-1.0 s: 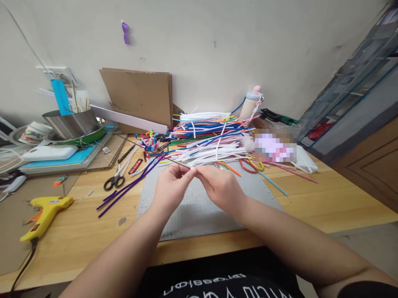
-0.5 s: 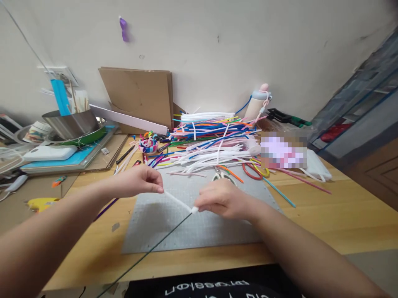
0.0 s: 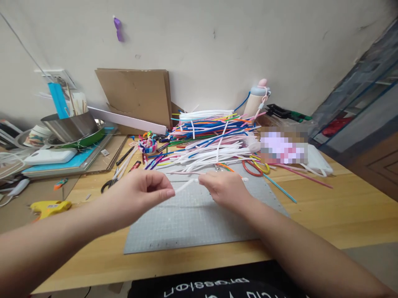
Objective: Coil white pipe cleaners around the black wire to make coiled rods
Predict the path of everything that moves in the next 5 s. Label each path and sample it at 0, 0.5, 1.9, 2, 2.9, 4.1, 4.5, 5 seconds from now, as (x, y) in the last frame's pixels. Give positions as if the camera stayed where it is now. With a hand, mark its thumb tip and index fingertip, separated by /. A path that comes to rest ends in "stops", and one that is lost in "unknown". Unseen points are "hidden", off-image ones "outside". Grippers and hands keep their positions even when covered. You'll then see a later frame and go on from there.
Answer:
thin black wire: (187, 181) (175, 201) (192, 161) (191, 159) (184, 171) (183, 185) (179, 206) (183, 168)
white pipe cleaner: (192, 181) (191, 194) (204, 168) (205, 170) (197, 178) (198, 184) (195, 198) (195, 171)
left hand: (175, 193)/(167, 203) (177, 182)/(171, 186) (191, 191)/(187, 196) (197, 206)/(192, 210) (185, 213)/(179, 218) (180, 185)/(175, 189) (182, 189)/(177, 192) (186, 201)/(177, 204)
right hand: (205, 183)/(202, 186) (201, 196)/(199, 201) (215, 167)/(214, 170) (214, 165)/(213, 169) (209, 175)/(208, 181) (208, 184)/(207, 188) (205, 197)/(205, 201) (209, 171)/(208, 175)

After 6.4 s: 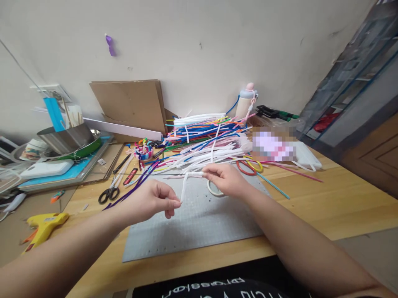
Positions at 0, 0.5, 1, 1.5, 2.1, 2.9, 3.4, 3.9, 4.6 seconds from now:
thin black wire: (175, 175) (180, 195) (176, 178) (178, 190) (192, 202) (183, 202) (180, 200) (183, 202) (195, 211)
white pipe cleaner: (188, 175) (194, 191) (193, 177) (195, 185) (180, 157) (157, 192) (157, 189) (163, 189) (179, 191)
left hand: (183, 205)/(177, 211) (181, 199)/(174, 201) (185, 180)/(183, 171) (188, 190)/(186, 195) (187, 167)/(187, 170) (182, 198)/(179, 205) (176, 194)/(175, 201) (182, 195)/(181, 201) (196, 206)/(190, 215)
right hand: (203, 174)/(202, 178) (205, 188)/(205, 192) (204, 177)/(202, 179) (205, 184)/(206, 187) (192, 180)/(189, 190) (186, 204)/(188, 212) (185, 205)/(190, 212) (182, 206)/(181, 206) (180, 196)/(176, 199)

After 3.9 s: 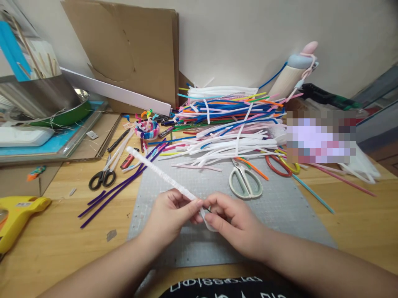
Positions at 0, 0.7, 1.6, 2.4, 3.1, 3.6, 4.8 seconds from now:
thin black wire: (207, 210) (225, 227) (227, 227) (230, 233) (189, 212) (200, 198) (198, 194)
white pipe cleaner: (177, 186) (200, 192) (208, 189) (207, 190) (225, 162) (209, 198) (221, 212)
left hand: (206, 201)/(203, 208) (226, 218)/(216, 228) (223, 221)/(216, 226) (226, 217)/(217, 225) (215, 188)/(205, 190) (201, 199)/(196, 208) (218, 210)/(216, 207)
right hand: (205, 216)/(202, 214) (203, 201)/(194, 202) (210, 197)/(206, 200) (207, 199)/(207, 197) (214, 204)/(210, 204) (219, 203)/(216, 204) (223, 210)/(224, 225)

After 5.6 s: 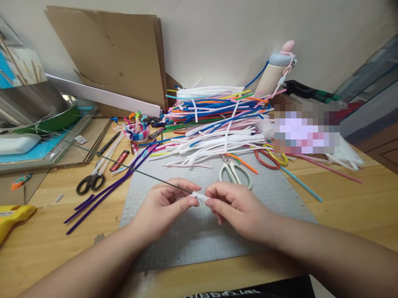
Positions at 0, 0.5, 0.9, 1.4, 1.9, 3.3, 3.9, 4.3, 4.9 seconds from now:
thin black wire: (174, 186) (169, 189) (167, 191) (169, 190) (168, 192) (164, 196) (164, 190) (168, 194) (169, 194)
left hand: (198, 200)/(199, 196) (196, 200)/(198, 204) (199, 199)/(201, 196) (199, 205)/(201, 200) (197, 197)/(198, 198) (194, 201)/(201, 195) (194, 197)/(196, 198) (200, 203)/(199, 200) (201, 202)/(199, 205)
right hand: (206, 201)/(210, 208) (202, 210)/(204, 207) (211, 200)/(213, 203) (205, 202)/(213, 220) (210, 206)/(210, 210) (212, 198)/(210, 203) (210, 205)/(208, 205) (212, 206)/(210, 211) (208, 210)/(206, 208)

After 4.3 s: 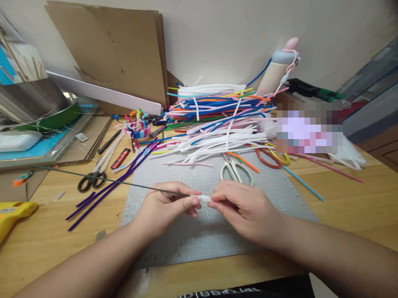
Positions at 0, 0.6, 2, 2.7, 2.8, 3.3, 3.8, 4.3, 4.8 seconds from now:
thin black wire: (169, 192) (171, 192) (168, 194) (167, 196) (167, 197) (169, 191) (169, 192) (169, 200) (173, 191)
white pipe cleaner: (205, 199) (204, 203) (203, 202) (204, 203) (204, 206) (208, 200) (203, 200) (204, 212) (206, 202)
left hand: (201, 200)/(200, 197) (203, 200)/(200, 203) (200, 203)/(199, 201) (197, 204)/(196, 204) (199, 207)/(197, 207) (200, 199)/(197, 202) (198, 201)/(198, 200) (201, 214)/(202, 213) (204, 201)/(202, 209)
right hand: (213, 204)/(212, 209) (209, 208)/(208, 206) (210, 205)/(211, 215) (212, 208)/(213, 217) (209, 210)/(215, 220) (207, 208)/(204, 203) (208, 206)/(209, 212) (207, 217)/(213, 222) (205, 206)/(205, 207)

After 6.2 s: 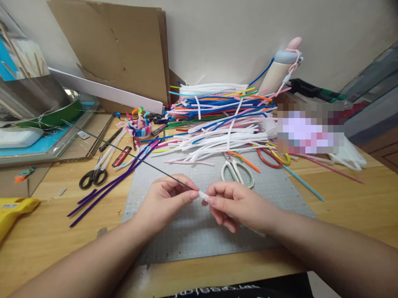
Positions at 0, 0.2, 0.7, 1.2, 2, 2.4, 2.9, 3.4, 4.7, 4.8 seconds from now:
thin black wire: (178, 182) (178, 182) (178, 184) (175, 183) (179, 185) (178, 183) (178, 181) (177, 182) (198, 197) (199, 202)
white pipe cleaner: (204, 196) (204, 197) (206, 198) (205, 195) (205, 196) (205, 198) (206, 196) (205, 197) (210, 198) (209, 202)
left hand: (200, 194)/(197, 193) (200, 194)/(197, 193) (202, 196)/(200, 197) (203, 198)/(204, 195) (204, 197)/(205, 196) (201, 197)/(206, 197) (199, 194)/(198, 195) (193, 194)/(199, 193) (195, 197)/(204, 199) (195, 199)/(204, 202)
right hand: (205, 200)/(207, 207) (206, 201)/(211, 209) (206, 203)/(207, 208) (209, 200)/(212, 205) (209, 203)/(211, 206) (208, 199)/(215, 209) (206, 201)/(210, 203) (207, 202)/(212, 205) (211, 202)/(215, 201) (212, 208)/(215, 205)

